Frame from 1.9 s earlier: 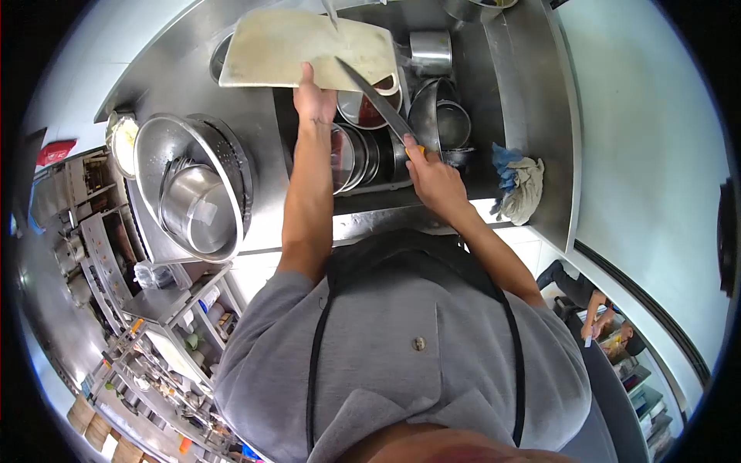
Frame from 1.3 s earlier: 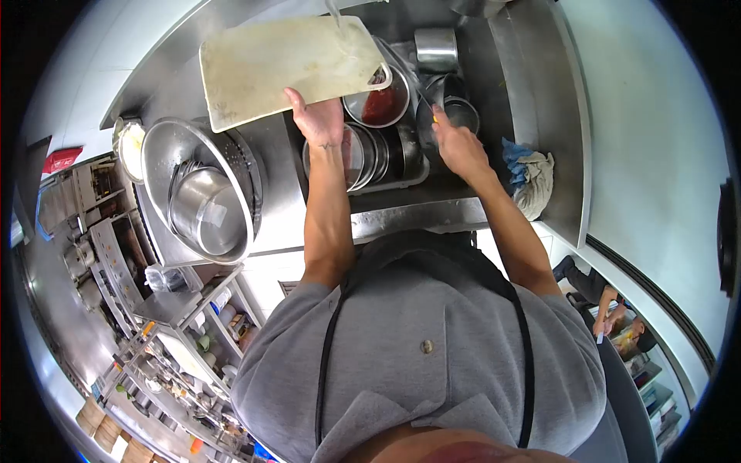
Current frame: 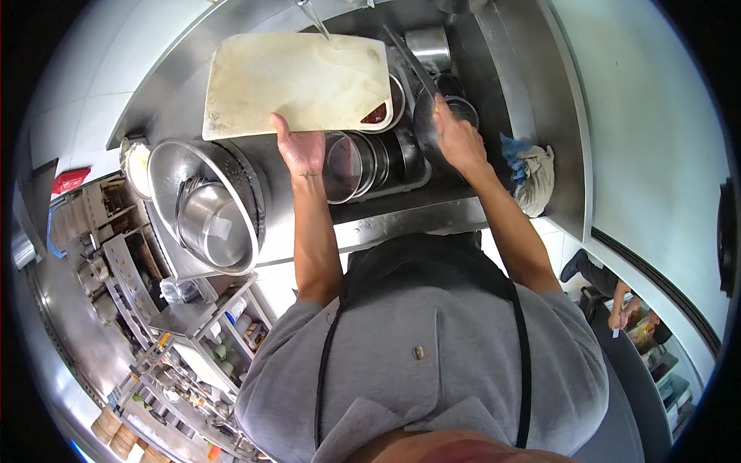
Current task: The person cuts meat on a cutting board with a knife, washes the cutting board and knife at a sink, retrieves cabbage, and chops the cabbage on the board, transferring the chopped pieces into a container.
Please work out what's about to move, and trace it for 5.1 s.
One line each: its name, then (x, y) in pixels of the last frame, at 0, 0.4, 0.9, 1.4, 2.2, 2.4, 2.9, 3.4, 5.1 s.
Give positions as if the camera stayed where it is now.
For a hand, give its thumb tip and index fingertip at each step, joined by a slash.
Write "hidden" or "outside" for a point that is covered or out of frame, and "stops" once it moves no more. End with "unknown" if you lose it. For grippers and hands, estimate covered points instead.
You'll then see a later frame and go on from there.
cream cutting board with handle: (298, 83) (304, 78) (264, 79) (271, 72) (349, 93) (355, 106) (362, 115) (353, 138) hidden
knife with orange handle: (419, 72) (368, 104) (319, 114) (312, 98) (382, 82) (432, 69) (366, 95) (400, 44) (565, 171)
left hand: (272, 114)/(289, 91) (280, 108)/(295, 81) (237, 113)/(248, 84) (227, 108)/(247, 80) (294, 95)/(308, 85) (289, 104)/(305, 95) (322, 122)/(326, 100) (316, 143)/(322, 121) unknown
right hand: (435, 118)/(438, 97) (404, 160)/(401, 131) (373, 164)/(360, 133) (378, 137)/(356, 110) (432, 131)/(423, 107) (463, 120)/(456, 98) (428, 120)/(410, 98) (445, 84)/(436, 62) (546, 235)/(558, 217)

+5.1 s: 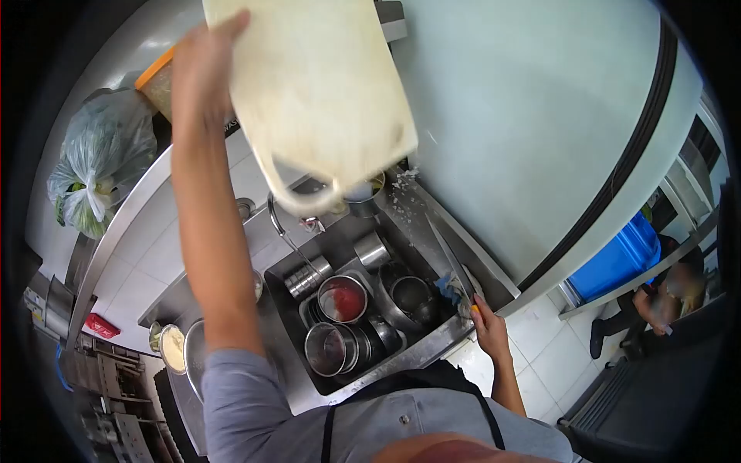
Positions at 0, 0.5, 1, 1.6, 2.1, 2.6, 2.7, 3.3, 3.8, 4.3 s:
cream cutting board with handle: (318, 87) (359, 42) (392, 11) (365, 12) hidden hidden hidden hidden hidden hidden
knife with orange handle: (456, 266) (446, 273) (437, 278) (413, 284) (421, 292) (420, 300) (420, 297) (406, 289) (354, 328) outside

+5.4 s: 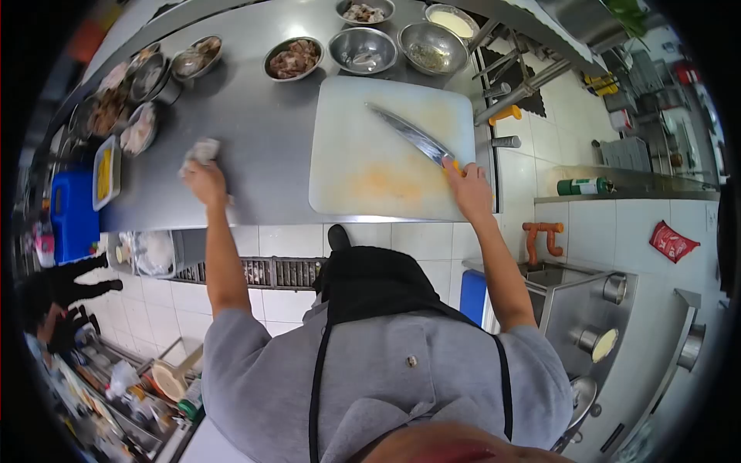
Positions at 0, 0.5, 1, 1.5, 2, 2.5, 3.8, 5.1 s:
knife with orange handle: (417, 137) (400, 125) (400, 125) (400, 125) (400, 125) (400, 125) hidden hidden
white wiping cloth: (201, 156) (255, 93) (165, 203) (199, 165) (201, 174) (201, 174) hidden hidden
small steel bowl: (362, 50) (362, 50) (362, 50) (362, 53) (365, 55) (212, 274) (148, 399) (65, 339)
left hand: (212, 157)/(193, 152) (272, 129)/(266, 112) (182, 199)/(163, 191) (240, 167)/(227, 161) (231, 218)/(222, 214) (196, 308)/(203, 301) (156, 404)/(159, 406) (67, 344)/(68, 345)
right hand: (453, 180)/(449, 163) (402, 82)/(409, 74) (453, 65)/(460, 73) (385, 63)/(398, 66) (386, 64)/(386, 68) (205, 247)/(201, 248) unknown

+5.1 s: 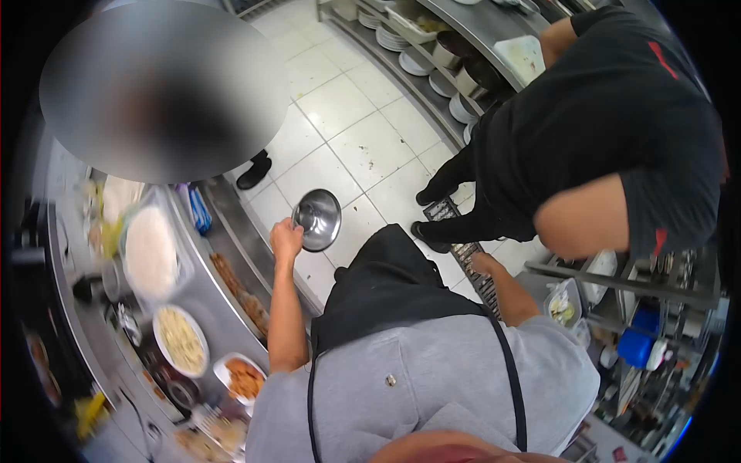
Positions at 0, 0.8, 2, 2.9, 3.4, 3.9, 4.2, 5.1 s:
small steel bowl: (316, 220) (326, 78) outside outside stops
left hand: (299, 228)/(294, 231) (315, 80)/(314, 81) outside outside outside outside outside outside
right hand: (470, 265)/(469, 265) (419, 68)/(420, 68) outside outside outside outside outside outside

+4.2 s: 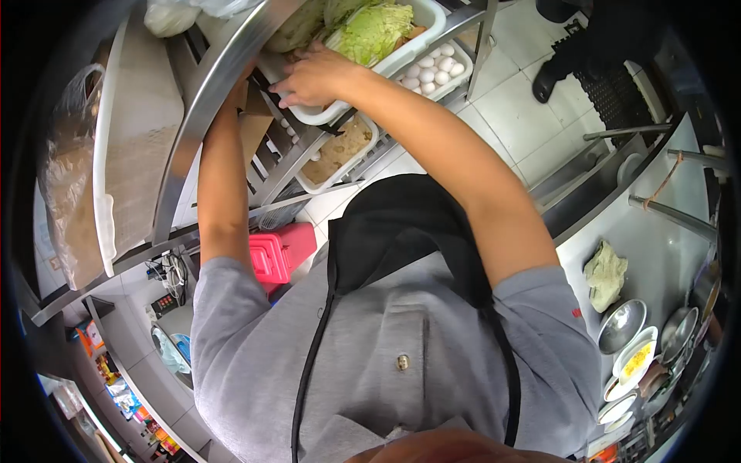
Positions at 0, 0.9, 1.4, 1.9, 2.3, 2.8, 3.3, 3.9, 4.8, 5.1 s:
napa cabbage head: (366, 35) (367, 29) (326, 55) (355, 103) (403, 191) (519, 292) (571, 398) (579, 373) (506, 355) (511, 346)
left hand: (257, 33)/(243, 17) (236, 35)/(219, 27) (241, 28)/(230, 21) (294, 142)/(340, 124) (436, 242)/(468, 236) (539, 348)/(544, 341) (575, 416)/(567, 415) (575, 405)/(573, 393) (521, 383)/(522, 366) (583, 369)/(583, 347)
right hand: (299, 96)/(286, 85) (302, 88)/(303, 67) (328, 59)/(280, 51) (362, 196)/(327, 213) (480, 334)/(486, 332) (506, 382)/(512, 376) (489, 428)/(492, 426) (511, 435)/(509, 433) (548, 401)/(550, 395) (584, 386)/(581, 381)

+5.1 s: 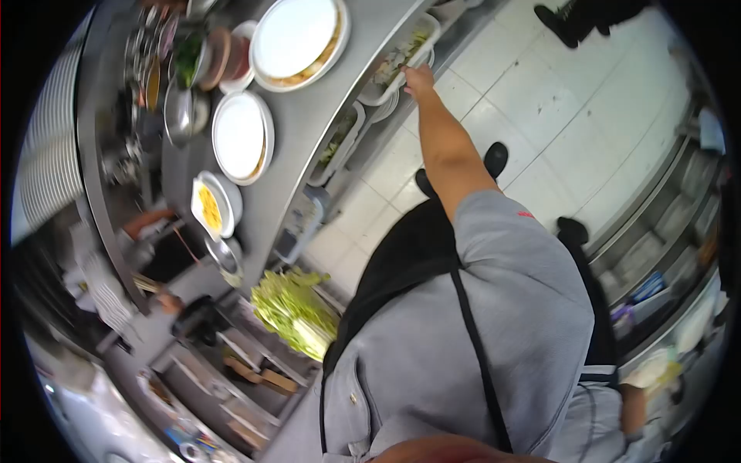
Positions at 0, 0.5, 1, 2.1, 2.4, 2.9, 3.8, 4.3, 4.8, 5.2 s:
napa cabbage head: (296, 313) (248, 254) (278, 242) (452, 99) (563, 63) hidden hidden hidden hidden hidden
white plastic basket of chopped cabbage: (399, 60) (435, 94) (430, 87) (611, 168) (644, 171) (714, 160) hidden hidden hidden hidden
left hand: (240, 302)/(248, 284) (185, 278)/(196, 258) (219, 307)/(229, 289) (425, 114)/(453, 117) (545, 66)/(557, 83) unknown
right hand: (400, 67)/(412, 67) (464, 135)/(467, 136) (457, 126)/(459, 123) (601, 219)/(606, 212) (630, 213)/(629, 210) (706, 187)/(703, 186) unknown

